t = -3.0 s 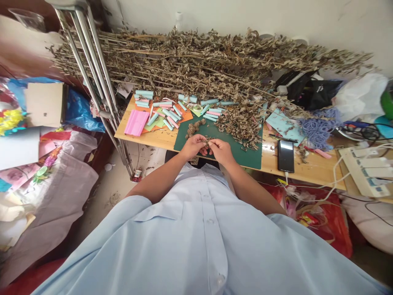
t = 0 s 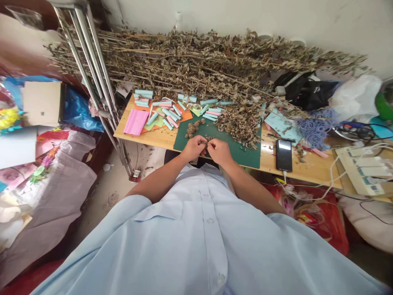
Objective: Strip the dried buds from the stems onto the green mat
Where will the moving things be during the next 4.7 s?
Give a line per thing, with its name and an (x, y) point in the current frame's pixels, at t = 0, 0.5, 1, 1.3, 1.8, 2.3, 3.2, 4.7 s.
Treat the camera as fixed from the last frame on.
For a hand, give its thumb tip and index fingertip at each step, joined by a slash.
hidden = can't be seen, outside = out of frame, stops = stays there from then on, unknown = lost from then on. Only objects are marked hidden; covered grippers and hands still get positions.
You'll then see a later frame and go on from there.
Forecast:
right hand: (209, 145)/(207, 147) (213, 140)/(212, 142) (216, 142)/(212, 141) (208, 146)/(206, 143) (210, 145)/(207, 147) (210, 146)/(208, 149) (208, 143)/(206, 141) (208, 142)/(207, 144)

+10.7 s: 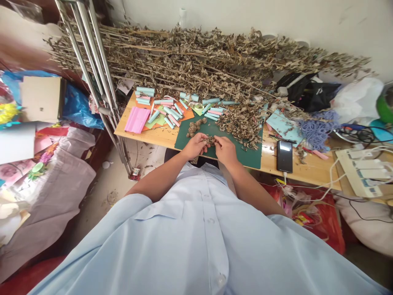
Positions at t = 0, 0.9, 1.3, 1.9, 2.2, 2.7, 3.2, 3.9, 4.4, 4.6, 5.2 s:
small dried herb sprig: (209, 141) (209, 142) (209, 141) (208, 141) (208, 141) (208, 140) (208, 141) (205, 142) (200, 139) (200, 138) (207, 141)
left hand: (209, 142)/(207, 139) (210, 143)/(208, 140) (208, 141)/(207, 139) (208, 142)/(207, 142) (208, 142)/(207, 142) (209, 139)/(206, 140) (208, 140)/(206, 140) (208, 139)/(205, 140) (204, 135)/(201, 137) (204, 136)/(201, 137) (210, 139)/(207, 141)
right hand: (217, 143)/(212, 138) (211, 143)/(209, 145) (215, 142)/(212, 143) (211, 144)/(207, 146) (210, 143)/(207, 144) (215, 140)/(212, 140) (211, 144)/(208, 146) (207, 154)/(209, 159) (212, 150)/(208, 150) (207, 153)/(203, 151) (208, 144)/(207, 141)

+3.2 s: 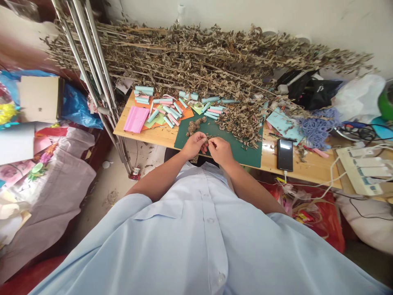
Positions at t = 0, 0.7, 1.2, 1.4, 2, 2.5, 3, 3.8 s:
right hand: (211, 143)/(208, 145) (206, 153)/(209, 159) (212, 150)/(208, 149) (207, 152)/(202, 150) (208, 143)/(207, 140) (211, 142)/(211, 142) (211, 143)/(210, 144) (211, 144)/(207, 144)

